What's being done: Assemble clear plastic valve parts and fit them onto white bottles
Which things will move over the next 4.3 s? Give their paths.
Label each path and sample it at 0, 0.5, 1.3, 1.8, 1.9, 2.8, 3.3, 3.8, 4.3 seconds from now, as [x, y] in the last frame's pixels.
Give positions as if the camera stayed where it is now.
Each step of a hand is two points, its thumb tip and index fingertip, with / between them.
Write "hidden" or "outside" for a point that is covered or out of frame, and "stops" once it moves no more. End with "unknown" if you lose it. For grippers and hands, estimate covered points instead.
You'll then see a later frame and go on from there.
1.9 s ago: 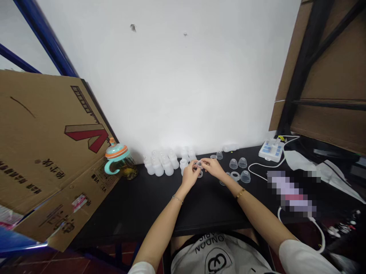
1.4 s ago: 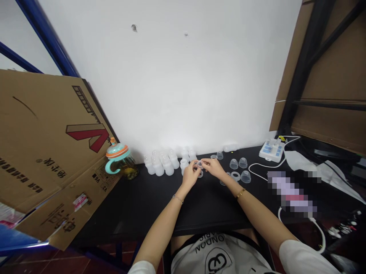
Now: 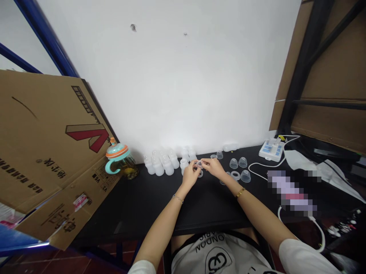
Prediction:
right hand: [201, 163]/[202, 168] [201, 163]/[203, 168] [201, 163]/[203, 168] [202, 163]/[203, 168] [202, 164]/[203, 168] [200, 161]/[197, 161] stops

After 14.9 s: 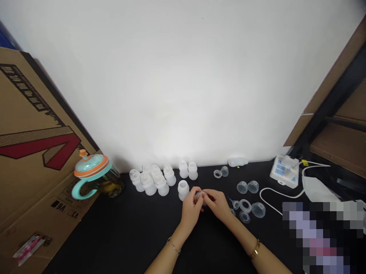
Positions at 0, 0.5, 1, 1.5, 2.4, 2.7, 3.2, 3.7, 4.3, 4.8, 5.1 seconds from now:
right hand: [204, 193]/[201, 200] [204, 193]/[201, 199] [203, 193]/[200, 199] [203, 194]/[202, 201] [203, 192]/[199, 193] [204, 191]/[200, 190] [203, 193]/[199, 188] [202, 194]/[199, 189] [205, 191]/[202, 189] [204, 191]/[202, 185] [204, 192]/[200, 188]

